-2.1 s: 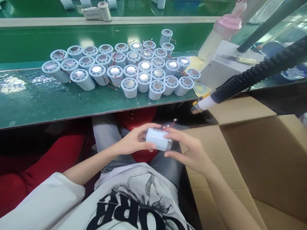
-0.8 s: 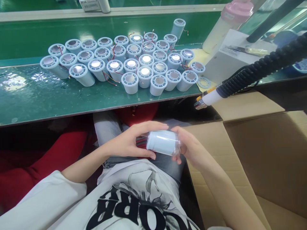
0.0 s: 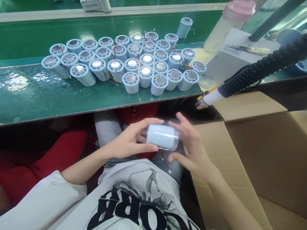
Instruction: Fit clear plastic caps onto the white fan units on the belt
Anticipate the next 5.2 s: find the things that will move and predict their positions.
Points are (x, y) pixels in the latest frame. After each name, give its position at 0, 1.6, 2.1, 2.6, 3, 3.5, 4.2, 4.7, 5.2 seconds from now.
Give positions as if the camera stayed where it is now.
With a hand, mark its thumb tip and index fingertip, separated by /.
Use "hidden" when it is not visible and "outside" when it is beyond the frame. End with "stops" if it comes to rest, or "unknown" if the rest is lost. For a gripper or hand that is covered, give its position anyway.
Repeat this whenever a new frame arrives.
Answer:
pale blue-white fan unit: (161, 137) hidden outside outside outside hidden hidden hidden hidden
clear plastic cap: (165, 138) hidden outside outside hidden hidden hidden hidden hidden
pale blue-white fan unit: (131, 82) (131, 82) (131, 82) (127, 104) (142, 137) (144, 142) (147, 136) (149, 134) (158, 137)
clear plastic cap: hidden hidden hidden (249, 143) (161, 133) (162, 133) (166, 128) (161, 133) (162, 138)
right hand: (173, 153)/(173, 127) (220, 138)/(222, 136) unknown

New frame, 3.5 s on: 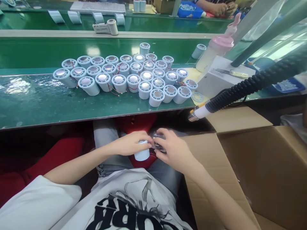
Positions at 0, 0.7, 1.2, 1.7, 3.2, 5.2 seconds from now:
pale blue-white fan unit: (142, 151) (145, 145) (147, 142) (155, 145) (158, 149) (148, 143)
clear plastic cap: (160, 142) (163, 138) (158, 143) (159, 147) (162, 151) (148, 145)
left hand: (153, 145)/(154, 147) (152, 136)/(151, 142) (154, 140)/(154, 141) (156, 160)/(164, 137) (151, 166)/(164, 136) (153, 138)/(157, 128)
right hand: (158, 148)/(153, 143) (163, 141)/(160, 138) (155, 145)/(153, 147) (165, 141)/(168, 148) (168, 151)/(167, 141) (183, 144)/(175, 137)

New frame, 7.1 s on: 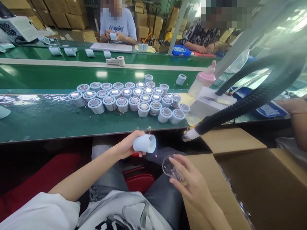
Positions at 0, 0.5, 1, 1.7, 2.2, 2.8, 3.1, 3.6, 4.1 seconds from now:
pale blue-white fan unit: (144, 143) (146, 162) (145, 173) (153, 162) (158, 162) (159, 169) (160, 170) (160, 172) (161, 174)
clear plastic cap: (174, 169) (163, 170) (160, 165) (157, 165) (161, 165) (162, 171) (163, 173) (163, 174) (164, 176)
left hand: (146, 134)/(149, 140) (151, 150)/(151, 160) (156, 154)/(156, 170) (157, 177)/(159, 155) (157, 172)/(161, 153) (154, 186)/(166, 155) (154, 187)/(167, 157) (153, 188)/(167, 158) (154, 188)/(168, 161)
right hand: (175, 176)/(172, 159) (160, 174)/(155, 160) (157, 170)/(152, 160) (163, 164)/(162, 173) (165, 176)/(163, 164) (167, 182)/(167, 162) (170, 178)/(168, 162) (171, 166)/(167, 164) (170, 156)/(163, 176)

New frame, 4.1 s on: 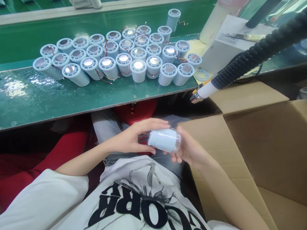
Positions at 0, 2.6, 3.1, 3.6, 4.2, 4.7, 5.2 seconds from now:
pale blue-white fan unit: (163, 141) outside outside hidden hidden hidden hidden
clear plastic cap: (166, 141) outside outside hidden hidden hidden hidden
pale blue-white fan unit: (138, 70) (135, 68) (130, 91) (143, 146) (145, 141) (152, 138) (158, 134)
clear plastic cap: hidden hidden (202, 127) (160, 132) (158, 135) (164, 134) (162, 135)
left hand: (155, 155)/(170, 128) (139, 74)/(128, 62) (138, 99)/(127, 82) (153, 151)/(158, 139) (153, 146)/(158, 119) (160, 145)/(159, 132) (160, 148)/(166, 125)

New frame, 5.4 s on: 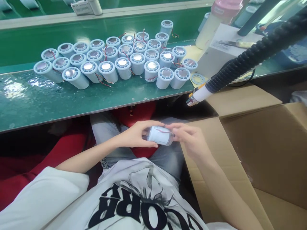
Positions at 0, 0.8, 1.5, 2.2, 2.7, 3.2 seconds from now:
pale blue-white fan unit: (159, 135) (162, 134) (162, 139) (162, 141) (163, 140) (165, 139)
clear plastic cap: (162, 136) (166, 135) (166, 139) (166, 142) (166, 141) (164, 139)
left hand: (158, 148)/(164, 125) (157, 149)/(168, 121) (157, 155)/(169, 126) (154, 158)/(170, 128) (157, 153)/(168, 128) (155, 154)/(168, 124)
right hand: (172, 130)/(173, 138) (168, 148)/(171, 130) (171, 145)/(171, 131) (176, 128)/(161, 137) (174, 127)/(163, 148) (173, 147)/(170, 129)

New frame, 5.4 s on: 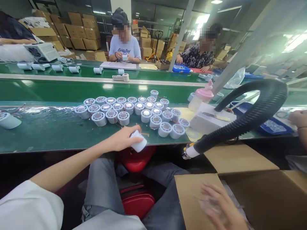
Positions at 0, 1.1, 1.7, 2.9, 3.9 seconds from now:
pale blue-white fan unit: (138, 141) (155, 183) (161, 186) (177, 169) (184, 181)
clear plastic cap: (211, 206) (161, 187) (165, 188) (179, 172) (190, 188)
left hand: (142, 139)/(141, 137) (156, 206)/(160, 177) (159, 200)/(166, 174) (175, 172)/(176, 153) (172, 188)/(183, 176)
right hand: (198, 205)/(193, 186) (166, 185)/(170, 195) (170, 198)/(171, 189) (181, 182)/(185, 171) (196, 190)/(194, 178)

